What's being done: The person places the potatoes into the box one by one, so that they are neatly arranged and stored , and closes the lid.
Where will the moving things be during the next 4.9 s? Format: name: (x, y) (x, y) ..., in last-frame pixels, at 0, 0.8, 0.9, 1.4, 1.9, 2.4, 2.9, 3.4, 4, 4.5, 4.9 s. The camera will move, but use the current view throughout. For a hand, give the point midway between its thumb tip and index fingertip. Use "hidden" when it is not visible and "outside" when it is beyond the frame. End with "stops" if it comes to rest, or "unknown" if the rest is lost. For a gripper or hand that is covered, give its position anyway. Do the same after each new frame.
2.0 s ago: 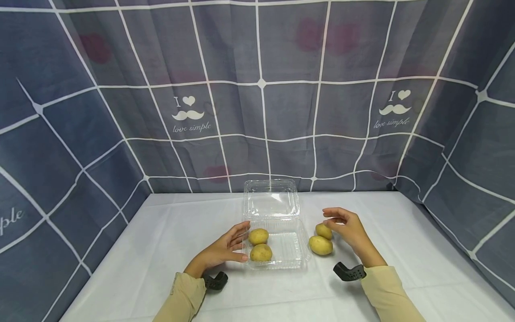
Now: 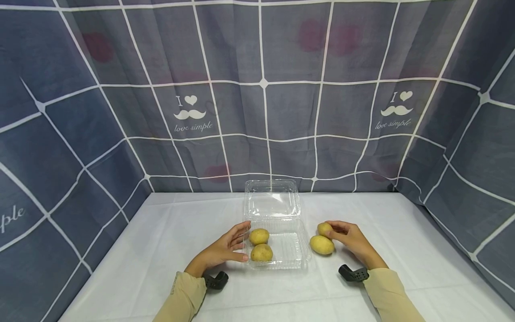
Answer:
small round yellow potato: (325, 229) (328, 222) (328, 221) (322, 219) (317, 221) (310, 226) (303, 230) (297, 236) (292, 242) stops
right hand: (325, 230) (329, 222) (328, 221) (322, 221) (315, 223) (309, 227) (302, 232) (295, 238) (289, 245) (288, 247) (287, 249)

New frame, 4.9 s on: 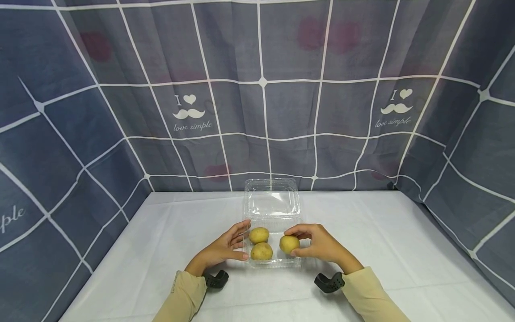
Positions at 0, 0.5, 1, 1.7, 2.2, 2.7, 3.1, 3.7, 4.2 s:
right hand: (287, 248) (283, 253) (280, 255) (282, 253) (286, 246) (294, 238) (305, 231) (315, 226) (321, 226)

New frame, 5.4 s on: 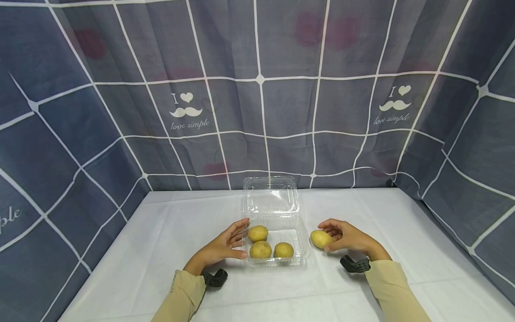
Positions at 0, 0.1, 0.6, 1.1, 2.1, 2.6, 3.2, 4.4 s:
oval yellow potato: (321, 239) (321, 239) (321, 239) (321, 239) (320, 229) (315, 223) (308, 225) (293, 228)
right hand: (322, 242) (322, 243) (322, 244) (323, 243) (321, 231) (317, 226) (308, 227) (294, 230)

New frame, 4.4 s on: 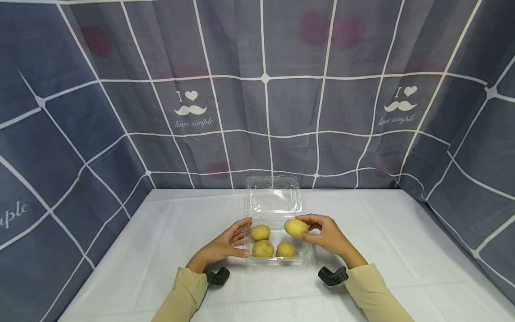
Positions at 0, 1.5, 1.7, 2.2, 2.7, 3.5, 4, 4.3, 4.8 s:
oval yellow potato: (296, 227) (284, 231) (282, 231) (280, 233) (282, 233) (286, 234) stops
right hand: (297, 230) (284, 232) (282, 233) (279, 234) (281, 234) (283, 234) (284, 232) (286, 227) (295, 218)

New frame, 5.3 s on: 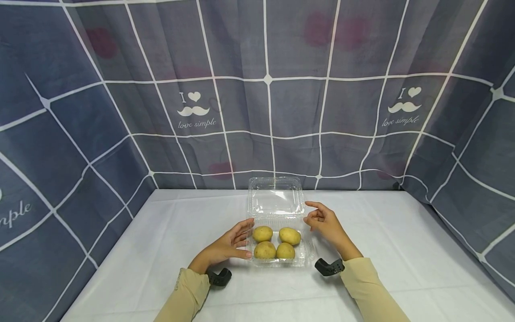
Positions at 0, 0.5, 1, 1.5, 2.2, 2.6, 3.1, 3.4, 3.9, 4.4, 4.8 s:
clear plastic box with hinged lid: (278, 227) (278, 227) (278, 227) (277, 226) (278, 228) (278, 230) (279, 233) (279, 234) (279, 239) stops
right hand: (304, 213) (305, 216) (304, 217) (304, 216) (305, 218) (306, 220) (306, 221) (308, 222) (314, 216) (309, 221) (308, 229)

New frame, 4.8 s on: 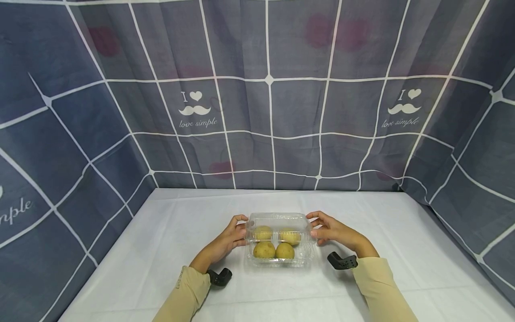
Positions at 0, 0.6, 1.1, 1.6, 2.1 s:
left hand: (246, 226) (248, 235) (249, 239) stops

